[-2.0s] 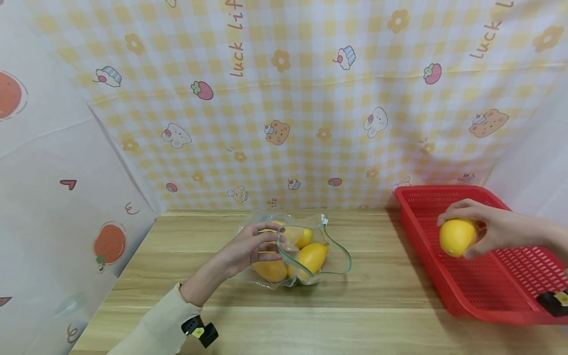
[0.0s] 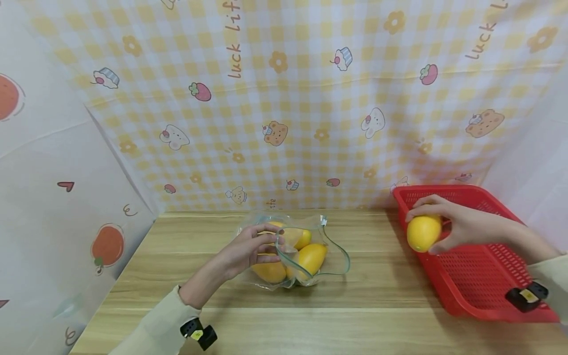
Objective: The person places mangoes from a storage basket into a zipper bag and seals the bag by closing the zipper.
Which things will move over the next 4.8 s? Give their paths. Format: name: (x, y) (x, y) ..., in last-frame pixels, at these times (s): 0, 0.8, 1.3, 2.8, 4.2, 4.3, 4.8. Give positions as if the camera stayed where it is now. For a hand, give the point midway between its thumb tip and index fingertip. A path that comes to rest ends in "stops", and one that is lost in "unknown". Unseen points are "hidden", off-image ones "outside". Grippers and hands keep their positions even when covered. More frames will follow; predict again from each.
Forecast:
yellow mango: (423, 233) (415, 234) (405, 233) (379, 234) (358, 233) (357, 233) (349, 232)
left hand: (277, 237) (277, 237) (278, 237) (279, 236) (287, 226) stops
right hand: (417, 238) (407, 239) (397, 241) (370, 243) (348, 241) (347, 241) (340, 239)

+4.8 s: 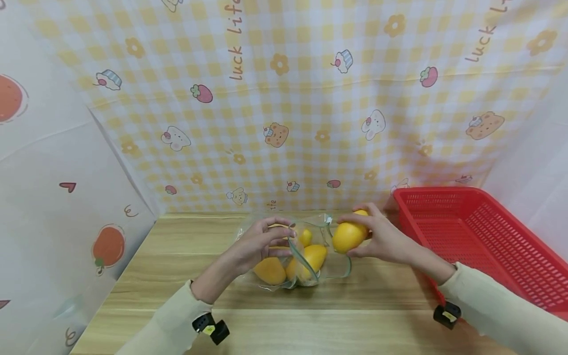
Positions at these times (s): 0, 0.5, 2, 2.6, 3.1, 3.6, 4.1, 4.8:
yellow mango: (350, 234) (338, 235) (322, 255) (322, 255) (320, 254) (321, 245) (312, 243) (320, 249)
clear zipper bag with green seal: (296, 252) (295, 252) (296, 253) (297, 253) (298, 252) (305, 244) (307, 235) (310, 243)
left hand: (289, 229) (290, 227) (284, 223) (286, 224) (280, 224) (278, 219) (279, 210) (284, 223)
right hand: (340, 241) (328, 241) (348, 236) (341, 258) (344, 253) (344, 230) (334, 206) (323, 219)

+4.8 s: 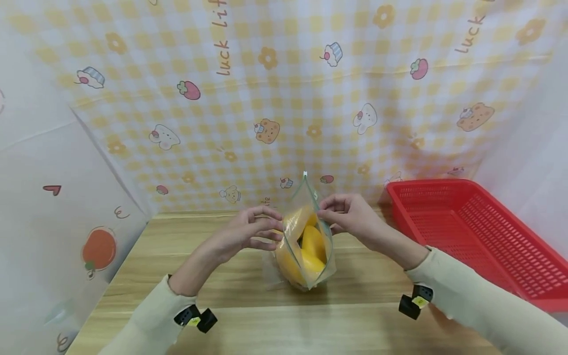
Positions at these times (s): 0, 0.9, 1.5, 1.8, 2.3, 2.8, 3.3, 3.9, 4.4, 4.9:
yellow mango: (313, 246) (311, 245) (312, 246) (311, 246) (312, 248) (312, 250) (311, 261) (315, 257) (330, 243) (327, 241)
left hand: (276, 221) (287, 191) (291, 184) (292, 183) (299, 185) (285, 193) (272, 194) (264, 202) stops
right hand: (315, 216) (307, 220) (307, 224) (307, 225) (307, 227) (316, 227) (345, 242) (372, 230) (368, 190) (358, 191)

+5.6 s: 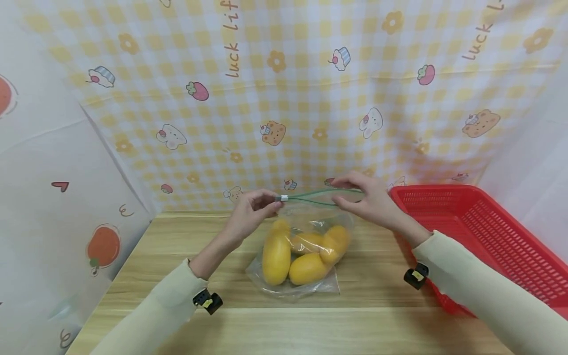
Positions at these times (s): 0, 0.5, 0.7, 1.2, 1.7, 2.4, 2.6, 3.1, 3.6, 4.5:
left hand: (278, 204) (284, 205) (286, 207) (289, 211) stops
right hand: (330, 194) (299, 202) (293, 205) (289, 209) (289, 211) (292, 213) (293, 213) stops

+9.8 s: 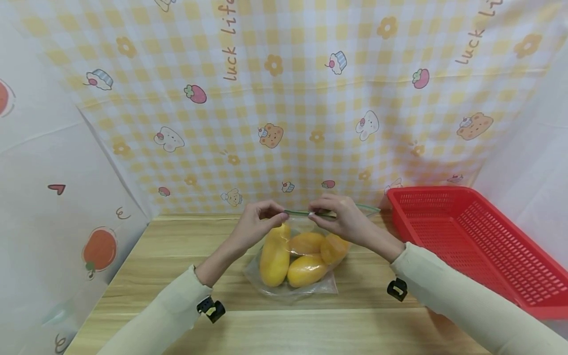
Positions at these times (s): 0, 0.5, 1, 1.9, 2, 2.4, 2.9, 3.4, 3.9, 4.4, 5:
right hand: (306, 217) (307, 217) (308, 217) (311, 216) (312, 217) (313, 217) (313, 217) (314, 217) stops

